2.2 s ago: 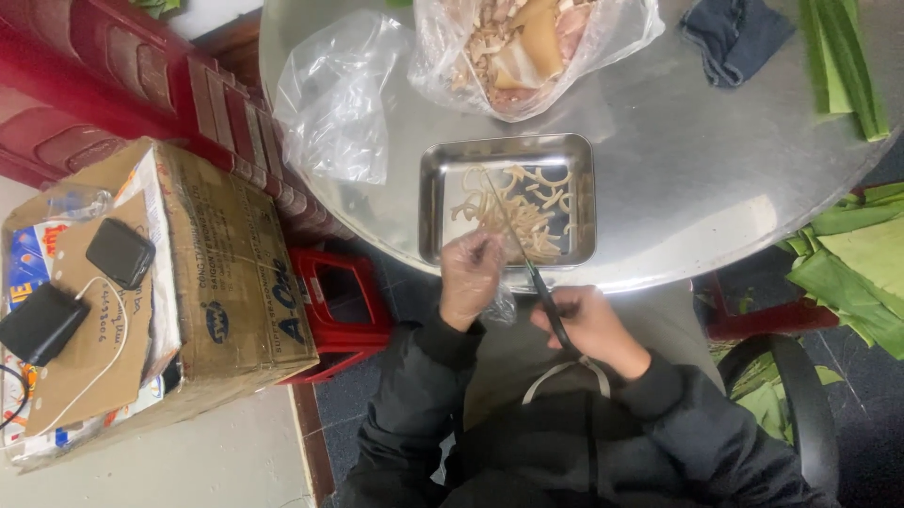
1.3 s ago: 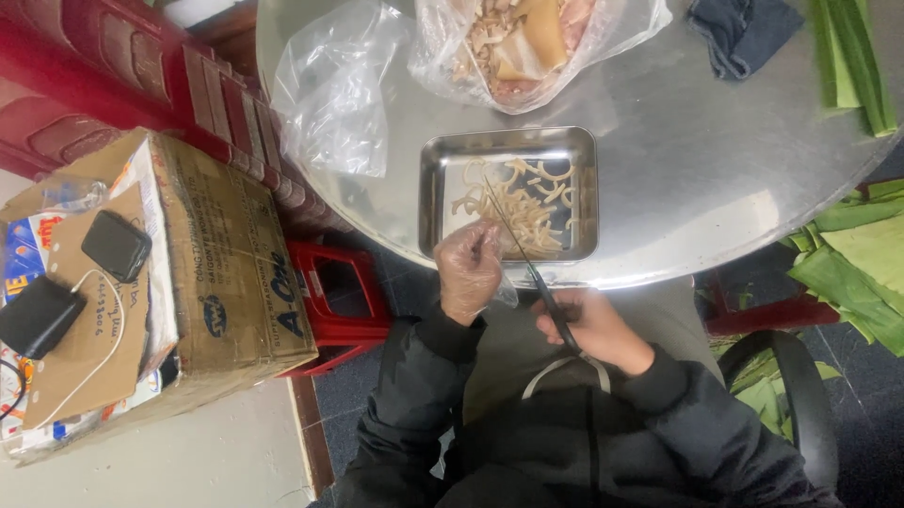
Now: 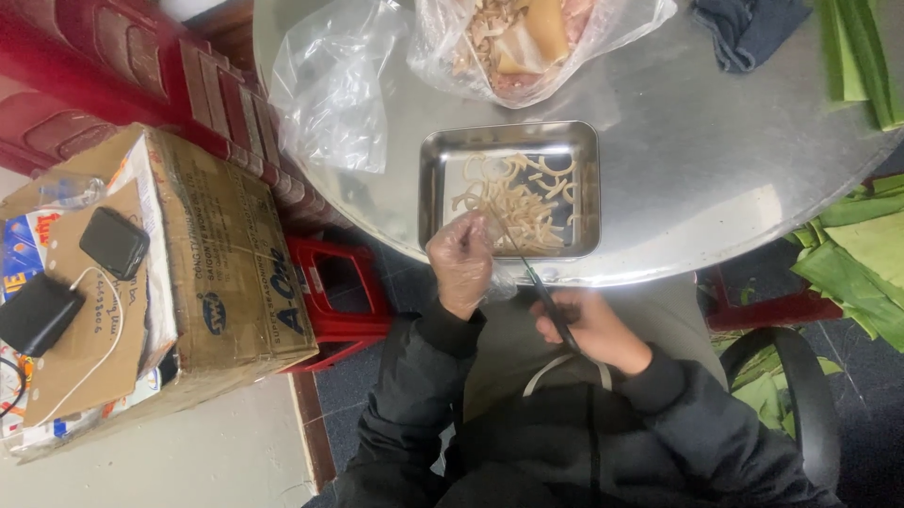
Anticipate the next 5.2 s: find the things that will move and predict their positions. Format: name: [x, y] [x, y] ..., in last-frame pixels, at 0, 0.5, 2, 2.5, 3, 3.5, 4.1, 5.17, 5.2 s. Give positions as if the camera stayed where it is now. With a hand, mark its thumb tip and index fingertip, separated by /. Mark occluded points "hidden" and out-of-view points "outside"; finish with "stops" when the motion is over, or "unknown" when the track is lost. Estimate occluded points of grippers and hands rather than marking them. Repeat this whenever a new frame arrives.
left hand: [486, 218]/[487, 212] [495, 223]/[496, 220] [501, 227]/[510, 231] [487, 216]/[492, 212] [494, 230]/[495, 219] [493, 242]/[495, 227] [495, 241]/[497, 225] [492, 240]/[501, 234] [494, 241]/[503, 237]

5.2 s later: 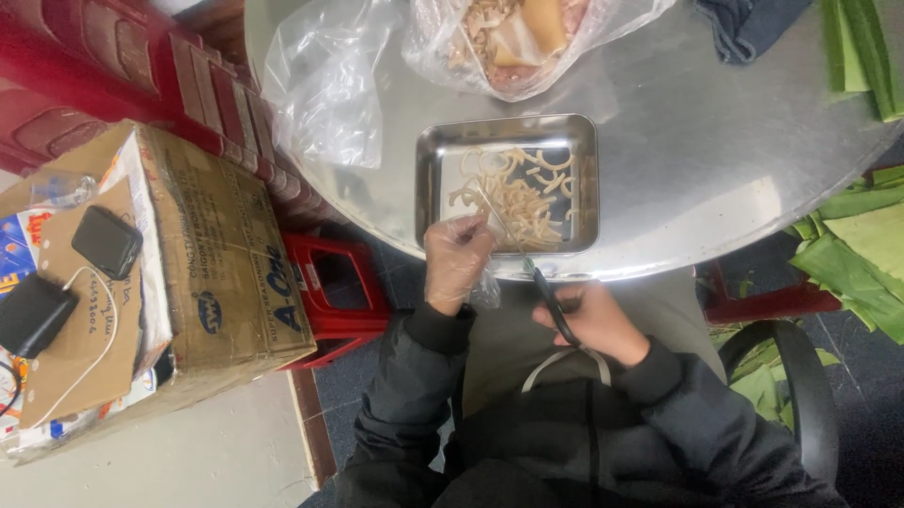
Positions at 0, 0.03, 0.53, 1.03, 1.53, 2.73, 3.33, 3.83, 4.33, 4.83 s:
left hand: [490, 235]/[499, 230] [491, 237]/[500, 232] [493, 233]/[497, 220] [496, 233]/[494, 217] [493, 233]/[490, 217] [492, 233]/[497, 232] [487, 227]/[488, 214] [493, 234]/[499, 232] [495, 231]/[501, 229] [489, 229]/[496, 220]

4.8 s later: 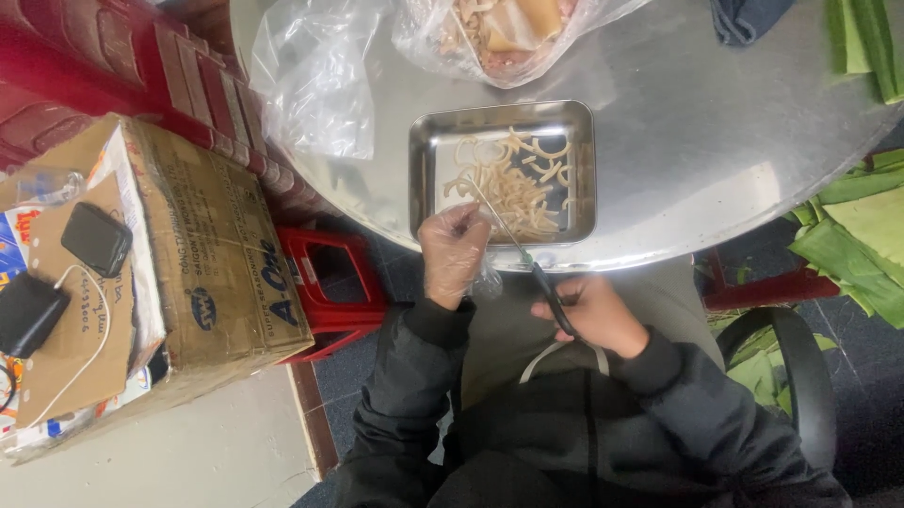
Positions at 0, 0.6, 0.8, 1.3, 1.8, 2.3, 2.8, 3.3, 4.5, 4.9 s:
black-handled kitchen scissors: [528, 260] [530, 256] [530, 256] [530, 256] [530, 256] [533, 254] [531, 256] [528, 259] [558, 243] [559, 242]
left hand: [485, 220]/[492, 210] [492, 223]/[503, 224] [484, 224]/[495, 230] [486, 224]/[493, 236] [490, 227]/[494, 238] [481, 213]/[487, 207] [491, 221]/[495, 216] [488, 223]/[491, 217] [505, 217]/[506, 209] [505, 229]/[497, 222]
right hand: [527, 311]/[546, 321] [523, 302]/[541, 306] [524, 303]/[546, 306] [526, 301]/[543, 305] [529, 302]/[546, 306] [531, 302]/[545, 303] [528, 307]/[542, 314] [521, 310]/[544, 323] [545, 293]/[556, 289] [547, 294]/[558, 291]

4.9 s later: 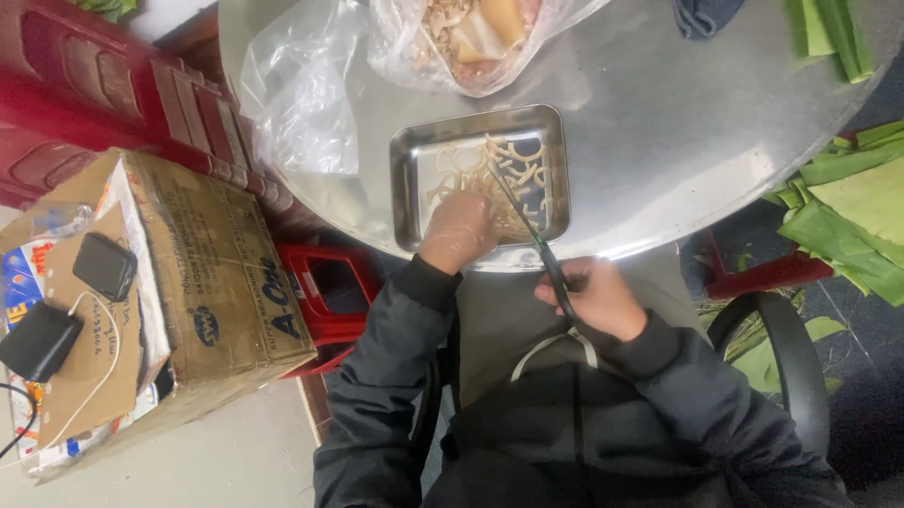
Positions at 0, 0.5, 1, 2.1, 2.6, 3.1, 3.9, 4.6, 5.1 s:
narrow strip of pork skin: hidden [471, 199] [475, 202] [471, 205] [471, 210] [473, 222] [469, 218] [469, 216] [482, 211]
left hand: [490, 233]/[482, 226] [474, 201]/[480, 192] [497, 202]/[492, 196] [489, 204]/[488, 194] [487, 216]/[485, 205] [487, 230]/[485, 213] [487, 220]/[485, 211] [495, 232]/[497, 220] [477, 213]/[474, 200]
right hand: [530, 292]/[542, 289] [523, 289]/[549, 288] [525, 292]/[563, 290] [538, 292]/[572, 289] [562, 292]/[585, 285] [559, 296]/[592, 289] [574, 299]/[587, 287] [563, 302]/[584, 273] [543, 305]/[558, 309]

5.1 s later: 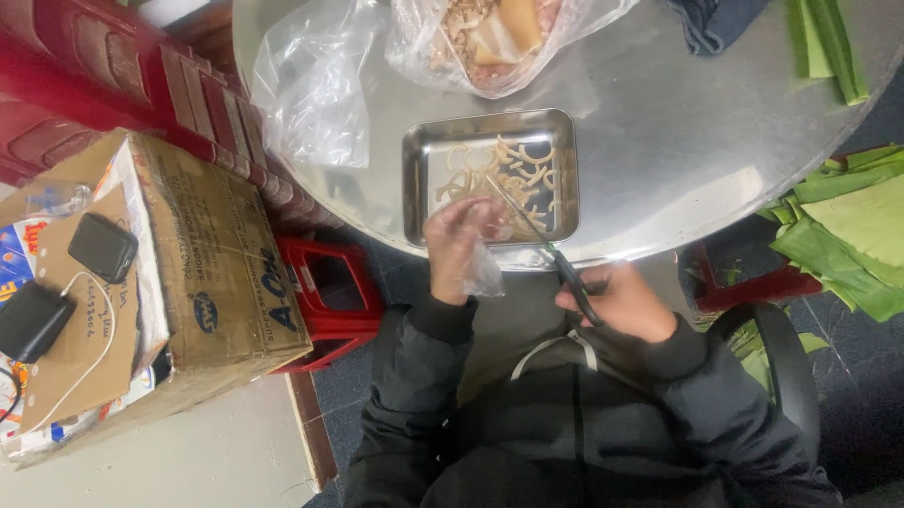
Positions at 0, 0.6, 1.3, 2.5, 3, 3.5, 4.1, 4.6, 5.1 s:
black-handled kitchen scissors: [548, 247] [536, 256] [613, 227] [601, 236] [583, 253] [538, 274] [535, 267] [553, 264] [575, 257]
left hand: [491, 207]/[488, 194] [497, 212]/[493, 201] [483, 196]/[484, 191] [489, 218]/[497, 210] [491, 207]/[500, 195] [489, 201]/[490, 209] [507, 221]/[511, 203] [487, 191]/[489, 182] [447, 4]/[436, 17]
right hand: [551, 301]/[564, 307] [544, 308]/[559, 321] [597, 277]/[592, 270] [586, 285]/[587, 276] [580, 296]/[579, 292] [552, 305]/[535, 332] [545, 308]/[537, 328] [555, 300]/[549, 315] [572, 301]/[568, 307]

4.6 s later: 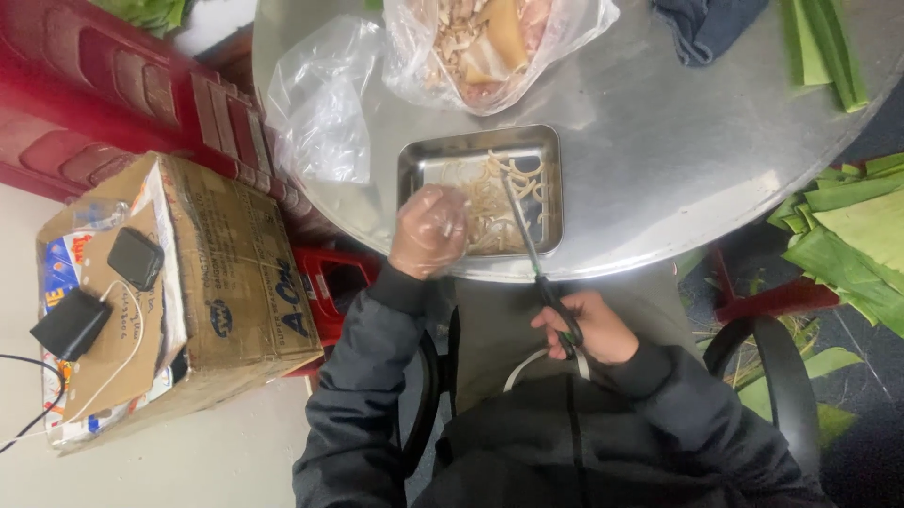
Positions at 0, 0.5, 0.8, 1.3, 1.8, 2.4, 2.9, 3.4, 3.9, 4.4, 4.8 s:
black-handled kitchen scissors: [540, 277] [561, 269] [578, 248] [585, 247] [582, 250] [586, 252] [562, 284] [554, 268] [538, 282] [555, 265] [552, 308]
large tan sheet of pork skin: [497, 45] [497, 45] [497, 45] [499, 27] outside outside [548, 201] [514, 212] [508, 227] [513, 208] [457, 225]
left hand: [468, 208]/[471, 199] [437, 32]/[428, 43] outside outside [438, 3]/outside outside/[457, 9] [529, 199]/[529, 200] [468, 224]/[471, 224] [465, 223]/[480, 228] [471, 223]/[481, 238] [459, 230]/[466, 217]
right hand: [540, 312]/[537, 326] [557, 313]/[554, 318] [572, 291]/[565, 299] [574, 293]/[568, 295] [572, 297]/[567, 298] [575, 302]/[566, 295] [543, 312]/[548, 306] [548, 316]/[546, 313] [534, 330]/[534, 327] [545, 315]/[552, 313] [570, 366]/[602, 345]

